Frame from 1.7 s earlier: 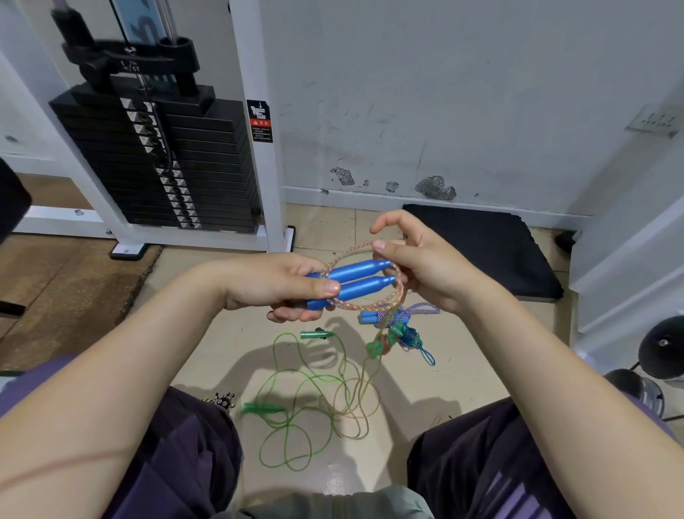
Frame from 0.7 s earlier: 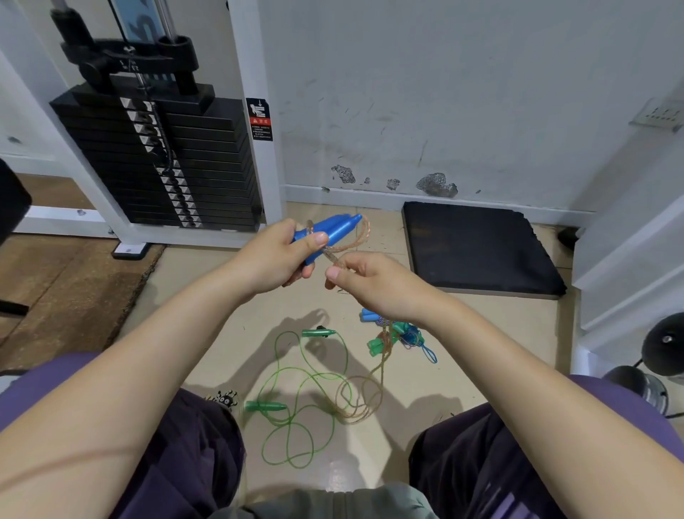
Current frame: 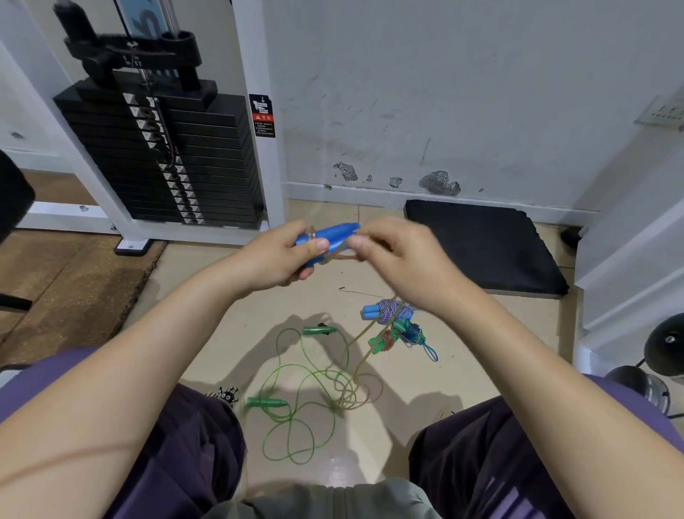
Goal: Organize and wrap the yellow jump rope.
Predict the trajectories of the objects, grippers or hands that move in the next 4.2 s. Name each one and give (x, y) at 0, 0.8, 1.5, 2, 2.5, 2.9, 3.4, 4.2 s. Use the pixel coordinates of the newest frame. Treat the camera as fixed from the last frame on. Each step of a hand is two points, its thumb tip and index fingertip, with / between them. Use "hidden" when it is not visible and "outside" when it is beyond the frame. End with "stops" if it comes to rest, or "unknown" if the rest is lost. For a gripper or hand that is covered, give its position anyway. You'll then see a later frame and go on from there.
yellow jump rope with blue handles: (324, 240) (348, 294) (349, 292) (345, 265) (324, 233) (354, 285) (352, 281) (351, 256)
left hand: (326, 241)/(313, 253) (368, 309)/(341, 322) (363, 296)/(342, 309) (360, 268)/(338, 281) (330, 231)/(317, 254) (362, 290)/(342, 305) (355, 286)/(337, 298) (366, 264)/(359, 266)
right hand: (352, 240)/(359, 258) (339, 247)/(356, 260) (346, 261)/(348, 279) (353, 233)/(354, 265) (342, 256)/(352, 274) (343, 259)/(363, 273) (344, 255)/(359, 261) (357, 239)/(357, 245)

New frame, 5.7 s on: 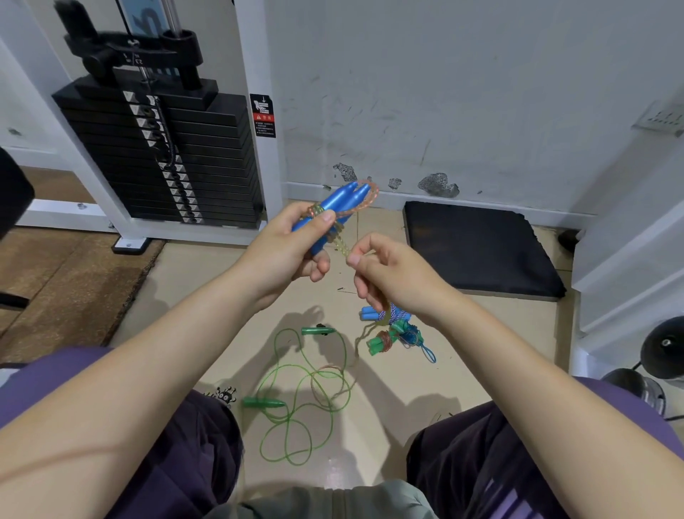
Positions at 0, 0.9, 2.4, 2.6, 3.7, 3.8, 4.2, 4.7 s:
yellow jump rope with blue handles: (329, 211) (348, 274) (345, 292) (346, 291) (327, 246) (330, 268) (348, 293) (345, 261)
left hand: (331, 214)/(332, 218) (352, 256)/(363, 268) (367, 315)/(329, 319) (362, 310)/(332, 316) (345, 251)/(323, 272) (349, 281)/(319, 297) (362, 307)/(327, 316) (360, 281)/(330, 294)
right hand: (351, 258)/(354, 264) (355, 252)/(363, 255) (335, 279)/(366, 263) (338, 278)/(375, 263) (347, 253)/(359, 265) (345, 265)/(361, 270) (339, 276)/(364, 257) (348, 245)/(355, 243)

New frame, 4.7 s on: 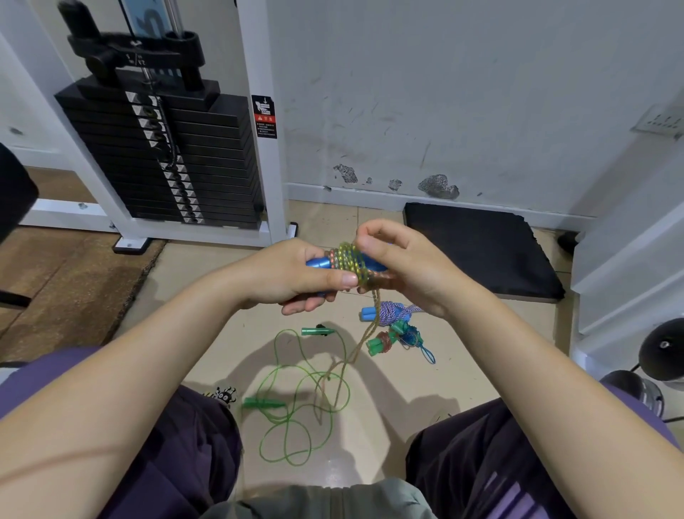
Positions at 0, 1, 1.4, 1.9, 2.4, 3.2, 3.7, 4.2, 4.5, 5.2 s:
yellow jump rope with blue handles: (346, 262) (304, 199) (305, 195) (303, 189) (305, 190) (357, 282) (347, 295) (352, 287) (355, 290) (324, 216)
left hand: (361, 281)/(330, 295) (314, 199)/(304, 233) (314, 194)/(308, 231) (309, 188)/(306, 225) (310, 191)/(306, 224) (364, 301)/(338, 310) (356, 312)/(335, 333) (368, 305)/(330, 315) (365, 310)/(331, 319) (340, 220)/(322, 259)
right hand: (349, 245)/(356, 244) (356, 233)/(355, 262) (369, 238)/(372, 253) (359, 237)/(356, 250) (350, 259)/(362, 275) (349, 242)/(372, 258) (332, 252)/(359, 269) (343, 254)/(352, 265) (342, 260)/(356, 261) (363, 239)/(353, 255)

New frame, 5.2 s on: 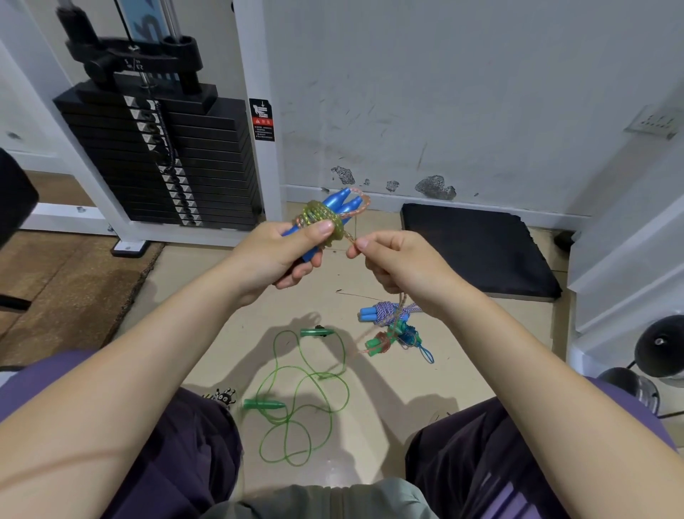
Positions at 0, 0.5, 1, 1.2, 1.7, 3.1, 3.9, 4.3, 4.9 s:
yellow jump rope with blue handles: (322, 217) (323, 242) (353, 284) (353, 275) (350, 259) (355, 283) (335, 287) (332, 290) (330, 288)
left hand: (337, 221)/(319, 259) (339, 252)/(316, 274) (365, 302)/(324, 313) (363, 292)/(325, 306) (369, 277)/(331, 291) (364, 299)/(331, 312) (363, 288)/(355, 291) (350, 266)/(332, 292) (344, 261)/(343, 280)
right hand: (360, 240)/(350, 255) (353, 244)/(360, 253) (358, 247)/(361, 255) (352, 247)/(354, 254) (358, 229)/(351, 240) (366, 233)/(374, 254) (366, 250)/(360, 258) (366, 236)/(355, 257) (366, 287)/(368, 289)

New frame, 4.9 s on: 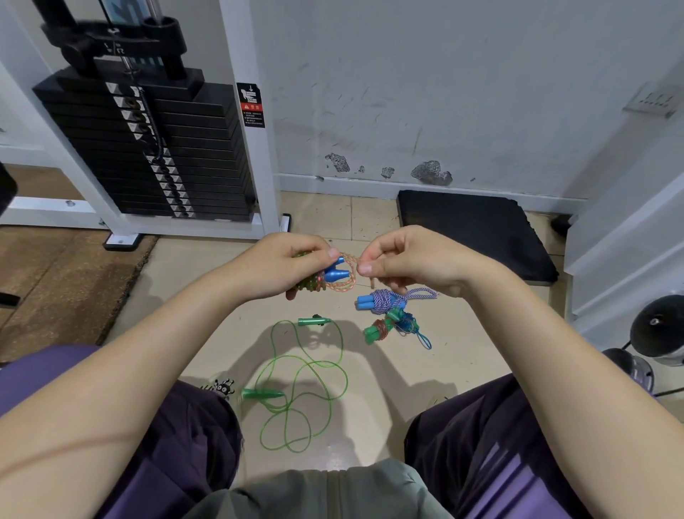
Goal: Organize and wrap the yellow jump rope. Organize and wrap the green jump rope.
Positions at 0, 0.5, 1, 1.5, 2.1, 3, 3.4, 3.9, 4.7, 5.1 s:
yellow jump rope with blue handles: (323, 275) (331, 281) (332, 284) (328, 277) (319, 262) (320, 266) (320, 277) (347, 263) (384, 313) (384, 313)
left hand: (336, 248)/(336, 267) (345, 255)/(335, 278) (357, 264)/(344, 278) (350, 259)/(353, 250) (333, 241)/(329, 252) (353, 245)/(338, 263) (352, 264)/(336, 278) (360, 260)/(342, 258) (345, 308)/(342, 309) (300, 368)/(283, 359)
right hand: (360, 273)/(361, 275) (352, 255)/(360, 254) (344, 262)/(357, 270) (348, 263)/(346, 272) (344, 248)/(354, 246) (381, 209)/(385, 223) (391, 209)/(388, 230) (400, 232)/(402, 245) (394, 285)/(404, 289) (315, 362)/(329, 353)

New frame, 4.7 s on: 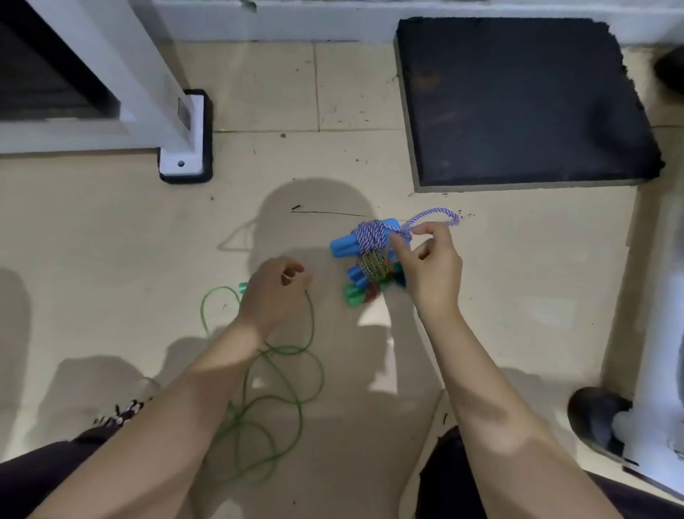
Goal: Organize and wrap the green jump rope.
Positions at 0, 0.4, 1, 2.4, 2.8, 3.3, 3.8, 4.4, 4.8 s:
left hand: (308, 273)/(304, 274) (246, 374)/(222, 355) (242, 362)/(229, 365) unknown
right hand: (392, 235)/(411, 239) (271, 357)/(293, 337) (286, 355)/(286, 357) unknown

